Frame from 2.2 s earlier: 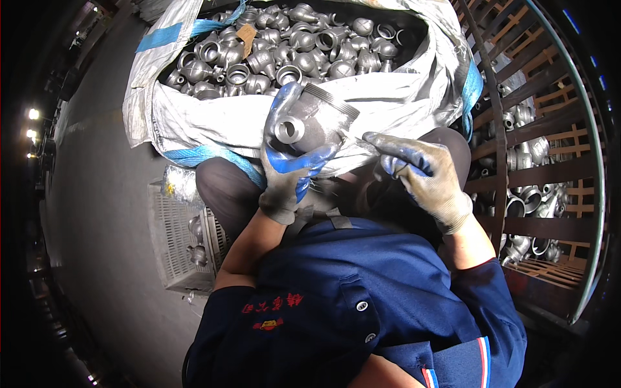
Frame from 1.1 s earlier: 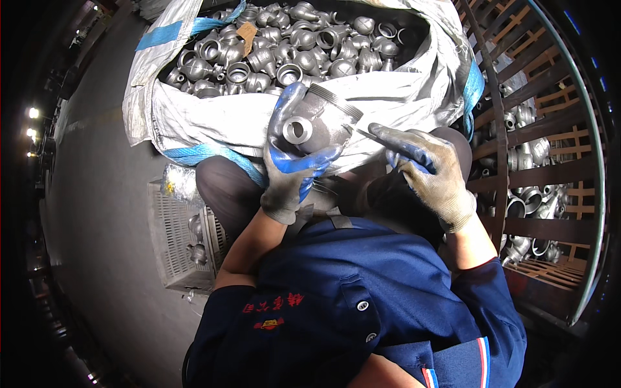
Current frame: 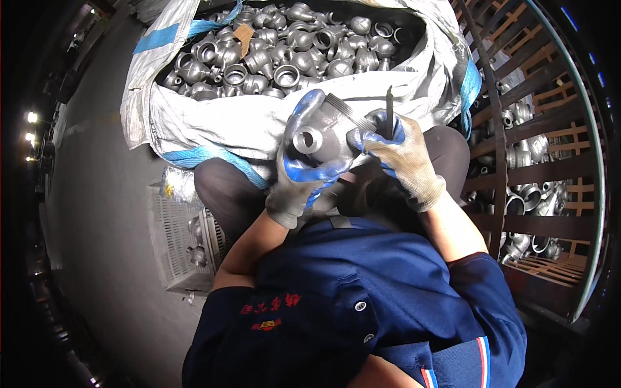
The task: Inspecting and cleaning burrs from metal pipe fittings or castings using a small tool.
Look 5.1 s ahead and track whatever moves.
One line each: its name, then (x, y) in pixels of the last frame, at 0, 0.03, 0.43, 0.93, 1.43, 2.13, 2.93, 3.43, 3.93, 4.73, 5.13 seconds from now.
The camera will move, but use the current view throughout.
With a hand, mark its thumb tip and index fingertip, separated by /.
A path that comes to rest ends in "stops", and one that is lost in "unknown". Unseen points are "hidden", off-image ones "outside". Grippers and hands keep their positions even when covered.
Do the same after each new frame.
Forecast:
grey metal pipe casting: (328, 132) (328, 132) (326, 132) (322, 128) (314, 124) (327, 111) (331, 114) (384, 85) hidden hidden hidden
thin metal scraper tool: (390, 112) (388, 111) (388, 122) (402, 117) (419, 120) (383, 114) (401, 109) (444, 39) (404, 45) (357, 58) (355, 58)
left hand: (345, 165)/(317, 108) (347, 165)/(317, 106) (332, 157)/(311, 107) (326, 148)/(312, 106) (309, 135)/(309, 109) (333, 137)/(325, 86) (286, 108)/(292, 93) (309, 122)/(310, 100) (291, 105)/(299, 92) (262, 38)/(266, 31) (295, 93)/(288, 85)
right hand: (359, 138)/(362, 131) (357, 139)/(362, 133) (356, 147)/(353, 120) (369, 134)/(361, 106) (384, 129)/(373, 111) (351, 135)/(352, 126) (369, 127)/(365, 119) (433, 65)/(421, 59) unknown

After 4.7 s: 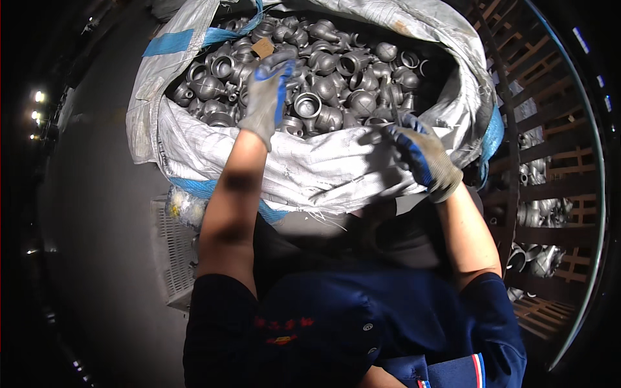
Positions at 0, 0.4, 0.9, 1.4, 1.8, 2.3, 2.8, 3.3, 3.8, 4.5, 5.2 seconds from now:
thin metal scraper tool: (396, 112) (391, 109) (395, 96) (391, 105) (373, 114) (366, 115) (357, 135) (393, 112) (384, 120) (383, 115) (391, 148)
grey metal pipe casting: (307, 107) (305, 106) (310, 92) (335, 132) (342, 141) (327, 153) (307, 150) (332, 149) (328, 160) (335, 156) (321, 179)
left hand: (288, 67)/(294, 59) (314, 122)/(306, 112) (284, 86)/(294, 84) (298, 125)/(310, 119) (303, 137)/(325, 127) (303, 151)/(323, 140) (276, 149)/(301, 140) (292, 152)/(305, 139) (293, 159)/(306, 147) (329, 143)/(319, 128) (270, 154)/(283, 140)
right hand: (398, 125)/(390, 125) (397, 129)/(390, 131) (390, 120)/(391, 125) (381, 120)/(379, 118) (374, 137)/(378, 140) (364, 132)/(361, 130) (368, 164)/(360, 160) (403, 135)/(388, 128) (387, 157)/(377, 141) (377, 136)/(368, 126) (377, 175)/(371, 175)

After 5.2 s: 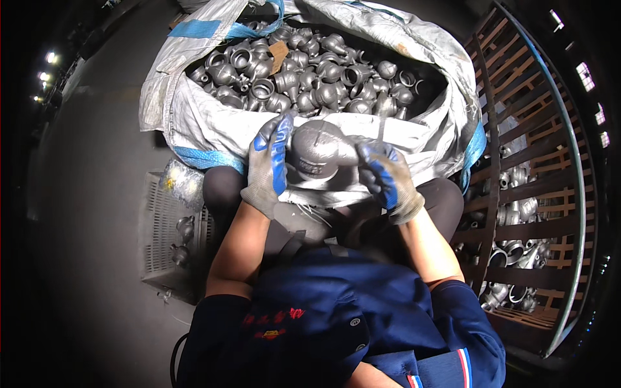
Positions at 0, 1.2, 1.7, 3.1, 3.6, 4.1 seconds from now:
thin metal scraper tool: (381, 131) (362, 155) (360, 157) (369, 172) stops
grey metal pipe casting: (319, 148) (320, 153) (324, 157) (322, 160) (326, 158) (332, 159)
left hand: (278, 124)/(291, 117) (299, 147)/(313, 128) (295, 151)/(310, 138) (298, 160)/(315, 151) (307, 161)/(320, 154) (322, 168)/(327, 156)
right hand: (368, 152)/(363, 153) (377, 179)/(368, 148) (385, 186)/(372, 159) (399, 193)/(372, 168) (401, 187)/(375, 167) (392, 184)/(375, 170)

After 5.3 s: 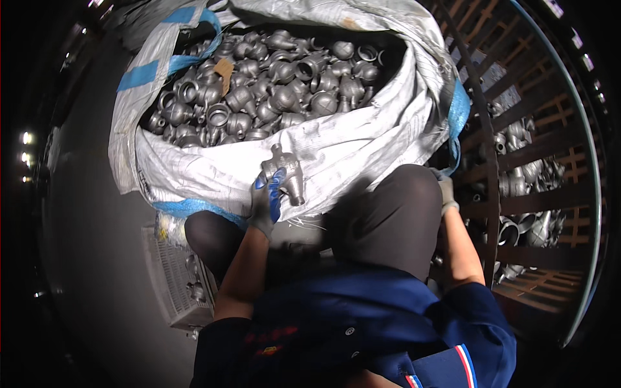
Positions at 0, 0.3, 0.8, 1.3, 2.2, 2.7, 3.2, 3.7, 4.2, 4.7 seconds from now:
thin metal scraper tool: (369, 99) (374, 86) (334, 169) (319, 172) (314, 155) (320, 151) (314, 149) (310, 98) (308, 81) (364, 99)
grey metal pipe casting: (285, 173) (276, 163) (237, 155) (257, 149) (254, 148) (254, 148) (254, 148) (250, 143) (265, 142) (267, 141)
left hand: (280, 172)/(284, 164) (260, 167)/(265, 158) (234, 151)/(235, 144) (265, 155)/(255, 148) (279, 176)/(271, 159) (280, 162)/(270, 149) (222, 167)/(216, 157) (263, 148)/(242, 132) (280, 147)/(273, 131) (283, 142)/(275, 125)
right hand: (422, 174)/(423, 170) (391, 106)/(386, 99) (346, 168)/(345, 167) (328, 171)/(322, 169) (328, 162)/(322, 146) (329, 158)/(324, 144) (329, 155)/(324, 146) (310, 113)/(316, 117) (304, 101)/(308, 97) (360, 122)/(356, 120)

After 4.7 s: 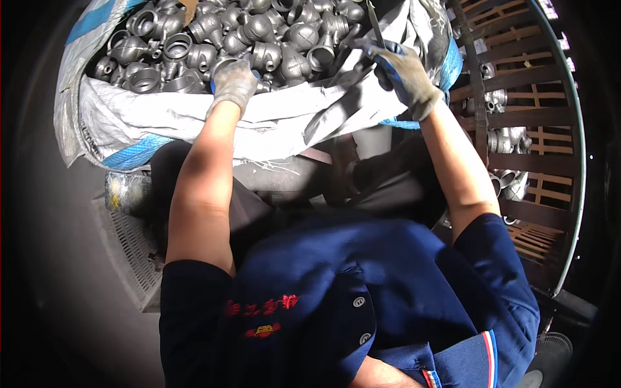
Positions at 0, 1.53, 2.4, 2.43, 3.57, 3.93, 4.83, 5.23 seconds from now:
thin metal scraper tool: (376, 29) (333, 15) (329, 7) (329, 8) (331, 35) (331, 27) (196, 158) (204, 149)
grey metal pipe casting: (236, 74) (285, 26) (280, 30) (280, 30) (259, 62) stops
metal plate with yellow paste: (128, 193) (128, 193) (128, 193) (128, 193) (128, 193) (132, 195) (153, 169) (175, 154)
left hand: (255, 74)/(247, 55) (239, 25)/(252, 21) (239, 25)/(248, 28) (240, 26)/(246, 30) (218, 38)/(207, 25) (133, 208)/(127, 203) (157, 223)/(151, 208) (178, 218)/(170, 201)
right hand: (369, 52)/(360, 50) (330, 12)/(317, 22) (323, 8)/(311, 23) (323, 9)/(311, 24) (323, 43)/(315, 52) (328, 53)/(323, 36) (248, 163)/(210, 153) (274, 158)/(227, 139)

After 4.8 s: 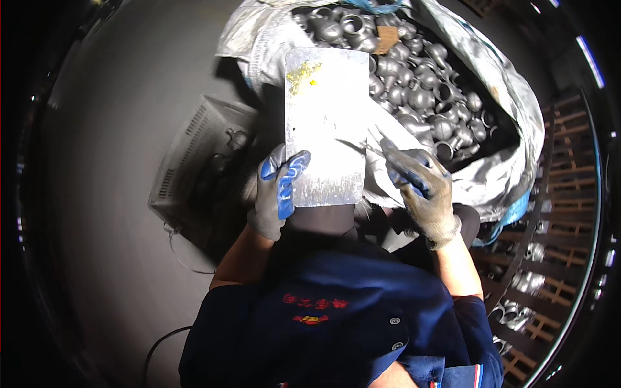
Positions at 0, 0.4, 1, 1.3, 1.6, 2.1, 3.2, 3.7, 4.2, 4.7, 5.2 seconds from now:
thin metal scraper tool: (376, 149) (385, 149) (394, 159) (383, 179) (379, 175) (413, 150) (395, 132) (394, 166) (394, 180) (412, 145) (404, 119)
metal plate with yellow paste: (327, 126) (361, 137) (362, 141) (358, 141) (359, 143) (373, 142) (377, 145) (360, 141) (361, 143) (369, 144) (370, 144)
left hand: (300, 159)/(306, 147) (325, 171)/(329, 156) (322, 175)/(325, 157) (326, 168)/(331, 158) (332, 165)/(336, 154) (333, 183)/(334, 160) (333, 195)/(335, 167) (325, 172)/(331, 155) (330, 167)/(335, 152) (332, 172)/(338, 159) (332, 177)/(339, 159)
right hand: (400, 179)/(393, 155) (414, 188)/(409, 157) (417, 188)/(407, 166) (418, 198)/(405, 185) (404, 205)/(397, 183) (439, 186)/(428, 155) (428, 165)/(417, 133) (433, 194)/(425, 176) (422, 208)/(411, 185) (432, 177)/(426, 151) (421, 150)/(421, 127)

